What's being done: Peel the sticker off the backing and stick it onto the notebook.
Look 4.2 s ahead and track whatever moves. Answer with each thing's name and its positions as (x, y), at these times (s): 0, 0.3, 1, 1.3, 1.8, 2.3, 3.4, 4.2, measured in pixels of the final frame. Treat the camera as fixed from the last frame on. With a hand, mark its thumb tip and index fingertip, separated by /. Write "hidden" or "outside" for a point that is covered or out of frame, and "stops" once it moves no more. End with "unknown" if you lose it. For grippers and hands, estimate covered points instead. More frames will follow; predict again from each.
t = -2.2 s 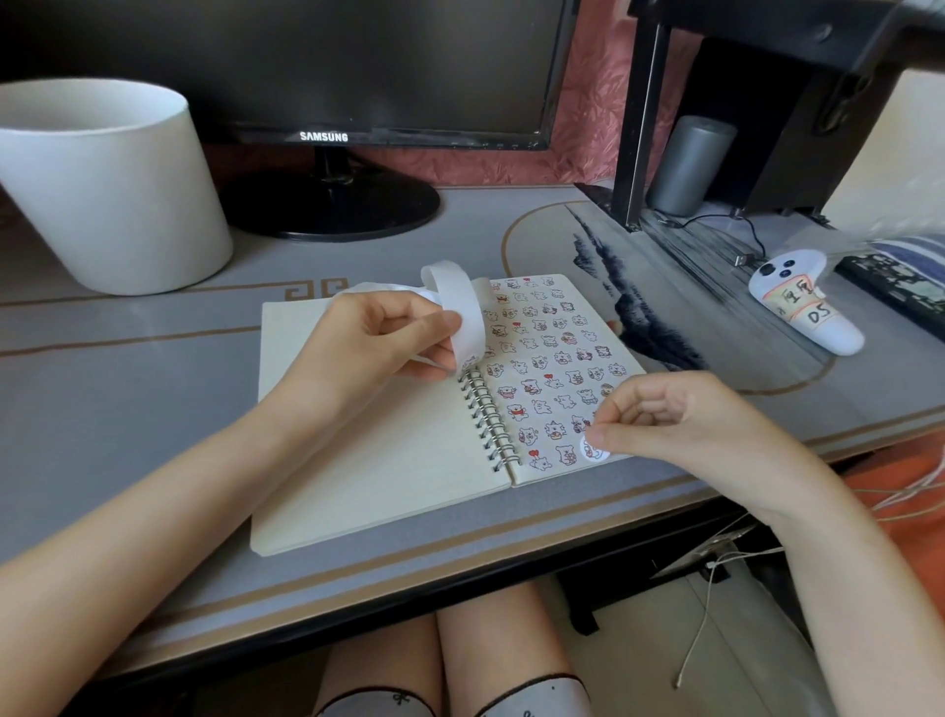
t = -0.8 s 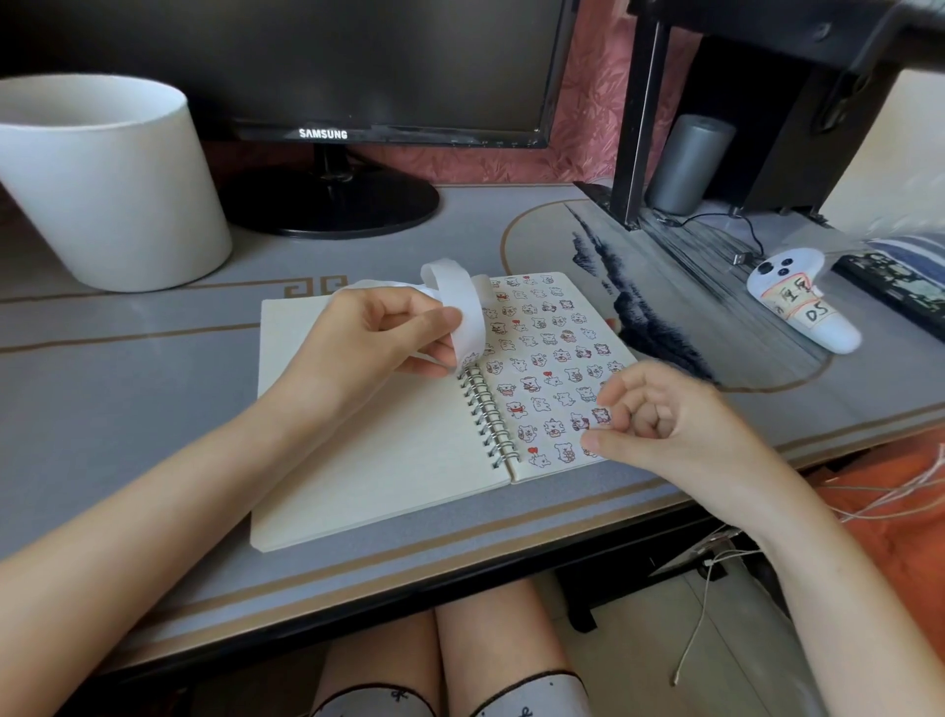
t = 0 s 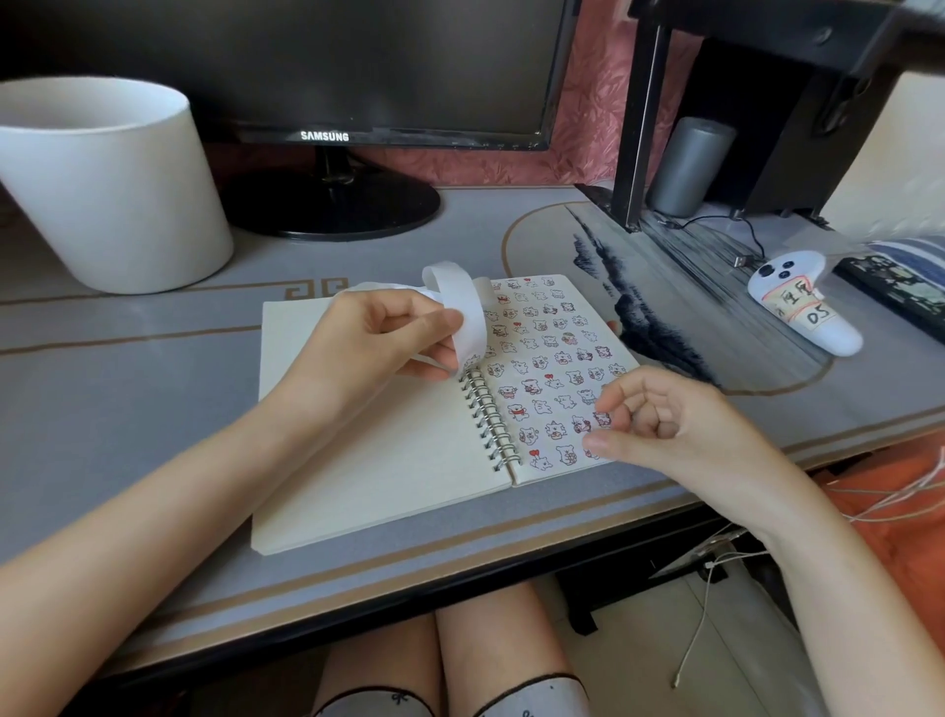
round cartoon sticker: hidden (472, 356) (471, 333) (473, 337) (473, 337) (482, 356) (620, 440) (619, 441)
left hand: (456, 316)/(460, 339) (455, 310)/(460, 334) (444, 289)/(462, 319) (458, 322)/(471, 329) (460, 322)/(475, 329) (459, 326)/(471, 336) stops
right hand: (580, 445)/(590, 416) (596, 416)/(594, 402) (479, 333)/(489, 314) (481, 330)/(480, 314) (474, 336)/(476, 324) (481, 354)/(485, 353) (607, 431)/(619, 430) (607, 435)/(616, 432)

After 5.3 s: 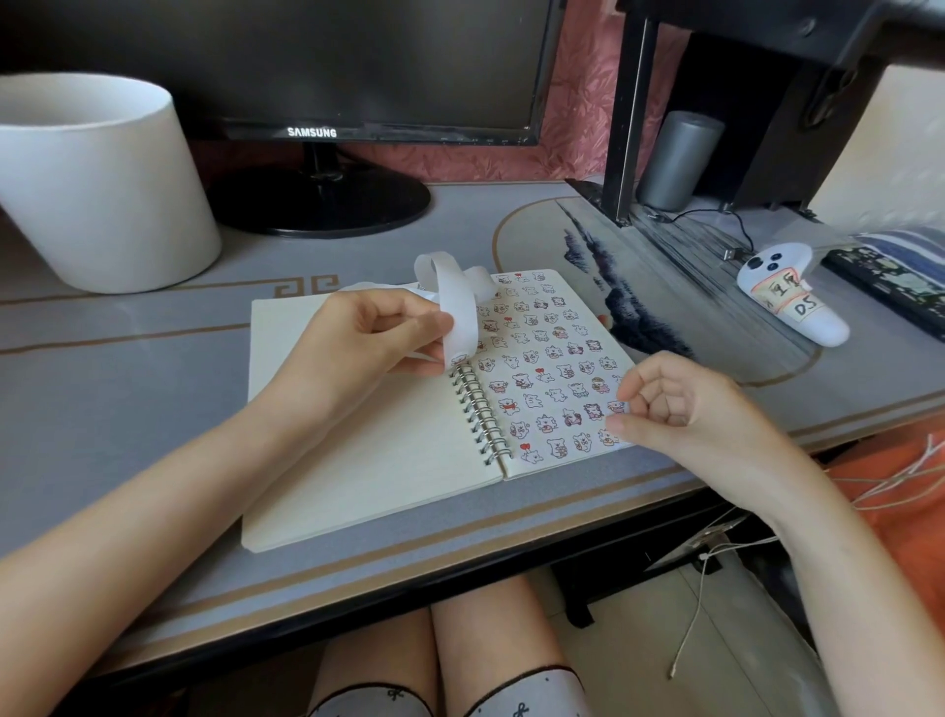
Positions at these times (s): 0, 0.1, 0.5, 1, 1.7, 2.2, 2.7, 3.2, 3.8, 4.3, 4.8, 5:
round cartoon sticker with red mark: hidden hidden hidden (459, 356) (461, 335) (463, 333) (468, 333) (467, 331) (470, 339) (510, 347) (628, 420) (633, 422)
left hand: (446, 320)/(457, 334) (447, 321)/(458, 335) (445, 321)/(457, 336) (444, 314)/(455, 331) (437, 290)/(451, 309) (437, 290)/(449, 307) (441, 291)/(450, 312) (461, 316)/(470, 327) (458, 319)/(468, 334) (450, 314)/(452, 341) stops
right hand: (601, 424)/(616, 399) (607, 422)/(614, 407) (599, 444)/(611, 408) (608, 372)/(607, 369) (475, 336)/(487, 320) (465, 333)/(467, 321) (471, 331)/(474, 323) (469, 327)/(471, 310) (476, 333)/(475, 328) (513, 346)/(516, 342) (618, 410)/(622, 410) (621, 412)/(627, 414)

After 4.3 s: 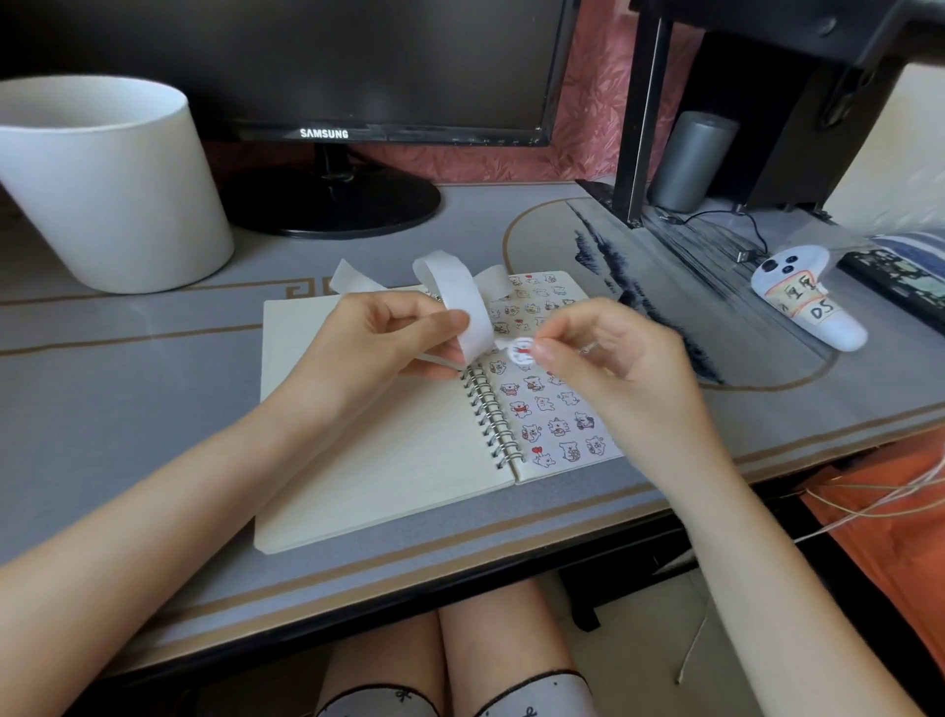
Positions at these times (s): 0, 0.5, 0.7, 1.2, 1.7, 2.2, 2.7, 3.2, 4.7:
round cartoon sticker with red mark: (523, 350) (641, 424) (646, 427) stops
right hand: (526, 349)/(529, 345) (631, 414)/(635, 414) (634, 416)/(640, 418) (631, 420)/(643, 419) (629, 423)/(639, 420) (629, 427)/(647, 411) (631, 415)/(648, 406) (635, 424)/(653, 407) (487, 342)/(490, 323)

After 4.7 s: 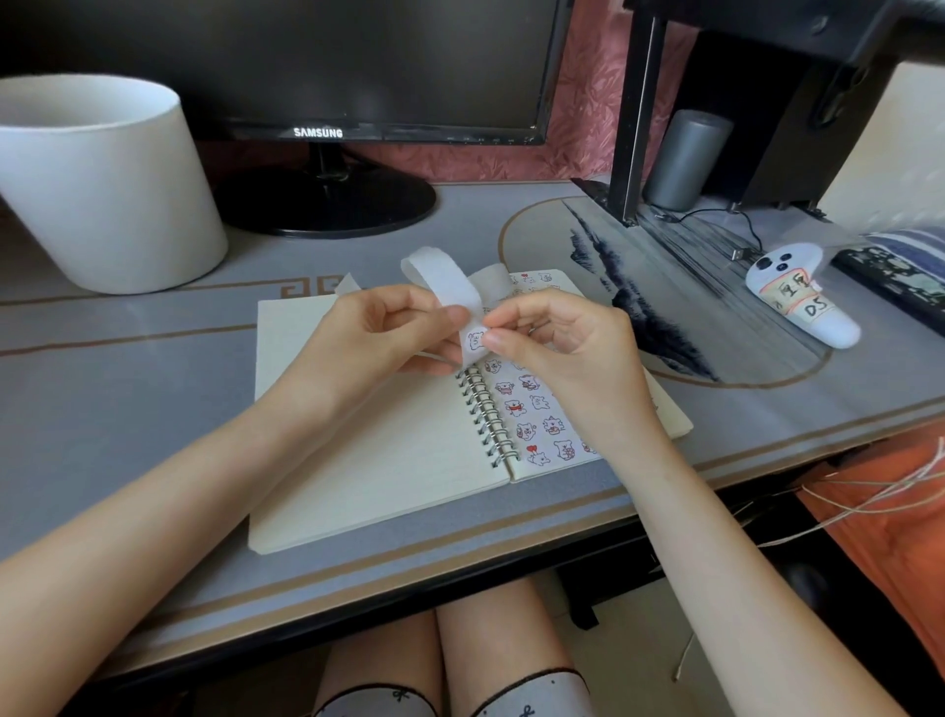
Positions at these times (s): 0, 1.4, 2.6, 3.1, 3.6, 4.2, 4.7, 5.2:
round cartoon sticker: (477, 340) (528, 334) (664, 421) stops
left hand: (465, 312)/(465, 327) (453, 316)/(454, 343) (457, 320)/(463, 346) (457, 318)/(462, 347) stops
right hand: (481, 340)/(485, 322) (535, 337)/(539, 333) (653, 410)/(660, 409) (650, 412)/(658, 412) (644, 416)/(653, 413) (656, 409)/(664, 399) (655, 399)/(661, 397) (641, 419)/(657, 400)

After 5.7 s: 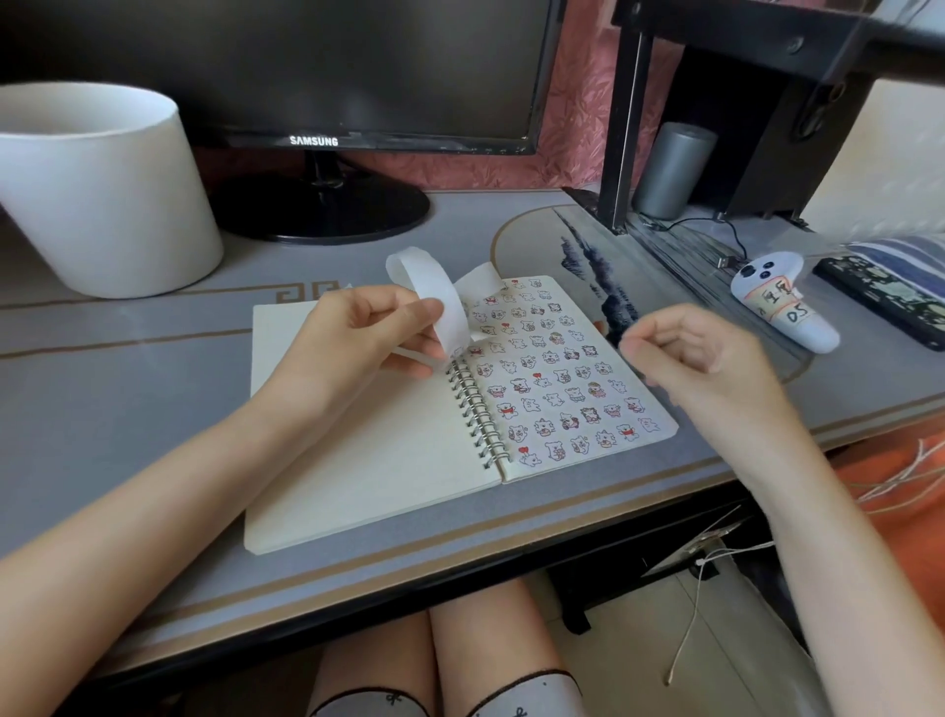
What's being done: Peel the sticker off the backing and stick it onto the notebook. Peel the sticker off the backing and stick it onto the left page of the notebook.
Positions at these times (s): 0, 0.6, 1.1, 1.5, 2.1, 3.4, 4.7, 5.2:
white sticker backing strip: (440, 294) (379, 261) (344, 232) (335, 251) (339, 257) (335, 257) (262, 235) (250, 235)
round cartoon sticker: hidden (390, 286) (346, 245) (330, 241) (334, 244) (334, 256) (277, 274) (240, 290)
round cartoon sticker: hidden (404, 313) (364, 276) (350, 272) (356, 276) (350, 284) hidden hidden
left hand: (434, 303)/(437, 334) (360, 238)/(366, 276) (335, 236)/(348, 249) (320, 234)/(336, 250) (325, 236)/(343, 250) (322, 240)/(337, 261) (236, 230)/(240, 242) (248, 246)/(250, 268)
right hand: (619, 346)/(620, 340) (399, 293)/(398, 275) (359, 250)/(351, 234) (336, 235)/(330, 231) (344, 246)/(340, 243) (343, 251)/(342, 253) (290, 277)/(286, 274) (254, 291)/(255, 293)

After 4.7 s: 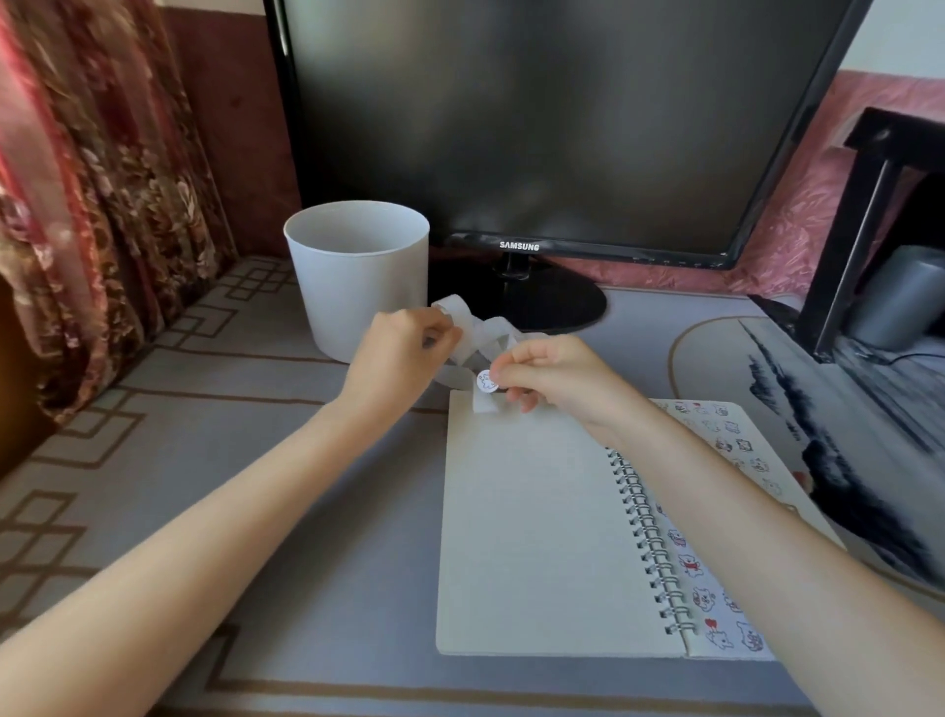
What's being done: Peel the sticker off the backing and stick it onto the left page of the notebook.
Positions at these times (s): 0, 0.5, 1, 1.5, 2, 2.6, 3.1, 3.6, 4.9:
white sticker backing strip: (470, 333) (460, 330) (448, 332) (449, 334) (448, 335) (449, 334) (449, 335) (446, 327) (459, 327)
round cartoon sticker: (487, 380) (457, 392) (457, 389) (455, 395) stops
left hand: (452, 327)/(451, 335) (456, 339)/(454, 359) (445, 341)/(446, 360) (445, 342)/(444, 363) (444, 343)/(443, 364) (445, 343)/(445, 366) (443, 343)/(444, 364) (436, 322)/(443, 340) (461, 342)/(467, 358)
right hand: (490, 377)/(487, 374) (462, 387)/(462, 389) (460, 388)/(460, 382) (461, 393)/(459, 391) (462, 393)/(459, 391) (452, 393)/(462, 390) (453, 387)/(463, 384) (462, 353)/(470, 340) (469, 352)/(472, 350)

